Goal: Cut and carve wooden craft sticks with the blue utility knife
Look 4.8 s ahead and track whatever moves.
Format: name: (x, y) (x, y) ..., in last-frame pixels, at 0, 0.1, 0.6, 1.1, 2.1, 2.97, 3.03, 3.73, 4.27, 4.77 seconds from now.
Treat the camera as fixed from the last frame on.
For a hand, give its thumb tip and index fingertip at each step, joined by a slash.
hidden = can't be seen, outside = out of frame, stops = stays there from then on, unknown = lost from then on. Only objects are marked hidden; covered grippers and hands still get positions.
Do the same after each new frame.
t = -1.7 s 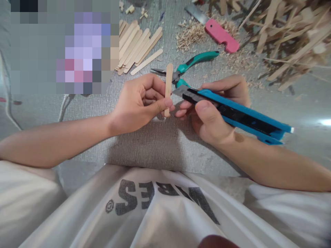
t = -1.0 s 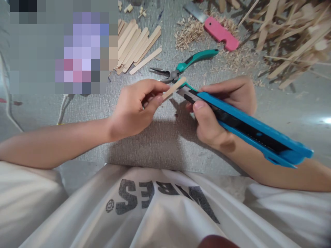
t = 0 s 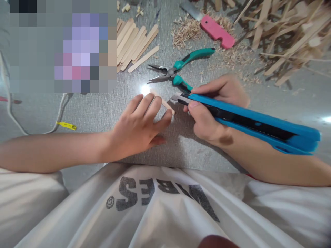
blue utility knife: (247, 123) (241, 121) (235, 123) (232, 122) (233, 128) (225, 138) (224, 137) (224, 135) (223, 133) (235, 110)
wooden craft stick: (163, 102) (163, 99) (166, 98) (167, 99) (167, 103) (167, 101) (166, 101) (165, 91) stops
left hand: (161, 133)/(170, 112) (160, 134)/(173, 111) (159, 139)/(178, 112) (160, 138)/(177, 113) (158, 137)/(176, 116) (158, 136)/(177, 116) (157, 137)/(176, 116) (175, 114)/(171, 106) (173, 112)/(163, 117) (178, 111)/(163, 115)
right hand: (186, 102)/(186, 96) (182, 105)/(185, 100) (178, 105)/(177, 105) (178, 107)/(171, 107) (175, 110)/(174, 114) stops

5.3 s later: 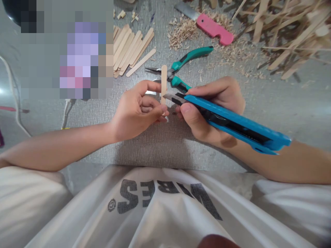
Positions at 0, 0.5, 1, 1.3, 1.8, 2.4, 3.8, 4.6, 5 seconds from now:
blue utility knife: (230, 123) (220, 131) (217, 131) (214, 132) (219, 132) (231, 131) (238, 120) (230, 130) (229, 130)
wooden craft stick: (163, 92) (161, 93) (160, 94) (160, 93) (163, 93) (162, 107) (166, 102) stops
left hand: (175, 110)/(163, 95) (173, 108)/(156, 96) (173, 107)/(155, 96) (170, 107)/(155, 93) (169, 112)/(162, 84) (154, 115)/(163, 94) (159, 135)/(176, 113) (158, 137)/(179, 115) (159, 137)/(180, 113)
right hand: (181, 109)/(187, 99) (173, 118)/(179, 105) (170, 117)/(174, 109) (168, 117)/(174, 105) (173, 117)/(179, 105) (175, 117)/(178, 112) (177, 106)/(180, 105) (176, 110)/(174, 110) (175, 110)/(174, 113)

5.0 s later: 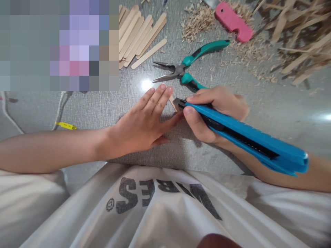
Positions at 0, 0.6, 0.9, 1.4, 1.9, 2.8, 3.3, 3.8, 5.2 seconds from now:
blue utility knife: (242, 135) (244, 139) (246, 135) (246, 135) (247, 136) (240, 141) (241, 132) (252, 108) (251, 117)
left hand: (160, 136)/(185, 112) (164, 137)/(187, 109) (164, 138)/(190, 107) (164, 137)/(191, 106) (163, 135)/(191, 107) (164, 136)/(186, 108) (163, 137)/(185, 105) (165, 138)/(183, 107) (157, 132)/(171, 109)
right hand: (183, 109)/(181, 112) (185, 111)/(187, 108) (184, 111)/(185, 111) (183, 111)/(185, 111) (185, 112)/(184, 112) (183, 111)/(181, 114) (178, 111)/(184, 109) (215, 91)/(209, 86) (178, 112)/(190, 100)

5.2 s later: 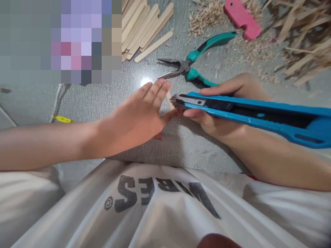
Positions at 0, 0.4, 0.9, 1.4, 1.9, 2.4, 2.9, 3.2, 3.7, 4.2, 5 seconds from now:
blue utility knife: (256, 116) (256, 116) (256, 120) (244, 125) (234, 132) (221, 142) (226, 132) (249, 129) (221, 133) (238, 119) (248, 101)
wooden craft stick: (168, 96) (169, 96) (169, 97) (168, 97) (169, 97) (169, 98) (166, 96) (175, 92) (169, 81) stops
left hand: (158, 130)/(172, 107) (158, 132)/(175, 107) (161, 132)/(179, 107) (162, 131)/(180, 106) (161, 132)/(179, 106) (160, 130)/(176, 107) (155, 129)/(176, 106) (185, 161)/(157, 160) (182, 100)/(174, 86) (187, 103)/(175, 85) (188, 98)/(175, 81)
right hand: (180, 109)/(193, 98) (182, 104)/(194, 101) (192, 105)/(200, 104) (189, 108)/(192, 104) (186, 112)/(188, 113) (183, 115)/(184, 121) (184, 113)/(190, 111) (197, 108)/(206, 106) (179, 116)/(189, 119) (193, 108)/(196, 98) (206, 95)/(213, 81)

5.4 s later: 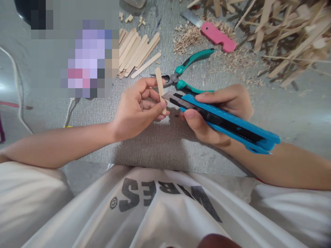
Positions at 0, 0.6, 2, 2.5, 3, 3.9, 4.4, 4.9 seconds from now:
blue utility knife: (225, 121) (235, 125) (240, 121) (234, 127) (228, 127) (223, 132) (223, 116) (223, 105)
wooden craft stick: (161, 91) (166, 102) (166, 105) (167, 106) stops
left hand: (176, 105)/(164, 83) (160, 122)/(171, 91) (159, 144)/(178, 114) (161, 143)/(177, 113) (161, 141)/(178, 113) (162, 141)/(178, 115) (161, 143)/(180, 115) (159, 139)/(178, 113)
right hand: (184, 113)/(191, 102) (184, 116)/(188, 114) (183, 110)/(194, 110) (177, 110)/(180, 110) (175, 112)/(178, 111) (173, 115)/(176, 117) unknown

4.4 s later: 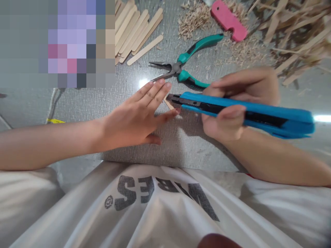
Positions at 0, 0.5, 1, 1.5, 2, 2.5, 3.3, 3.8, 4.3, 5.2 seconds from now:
blue utility knife: (225, 113) (225, 101) (225, 92) (201, 110) (207, 124) (210, 129) (213, 137) (221, 138) (214, 130) (186, 128)
wooden craft stick: (165, 99) (167, 98) (167, 98) (168, 104) (169, 104) (172, 105) (173, 105) (172, 104) (181, 81) (171, 84)
left hand: (157, 139)/(178, 109) (155, 134)/(177, 108) (153, 131)/(178, 111) (151, 132)/(180, 118) (154, 132)/(179, 117) (158, 134)/(183, 118) (157, 134)/(185, 120) (156, 133)/(183, 121) (170, 105)/(159, 104) (180, 105)/(167, 116)

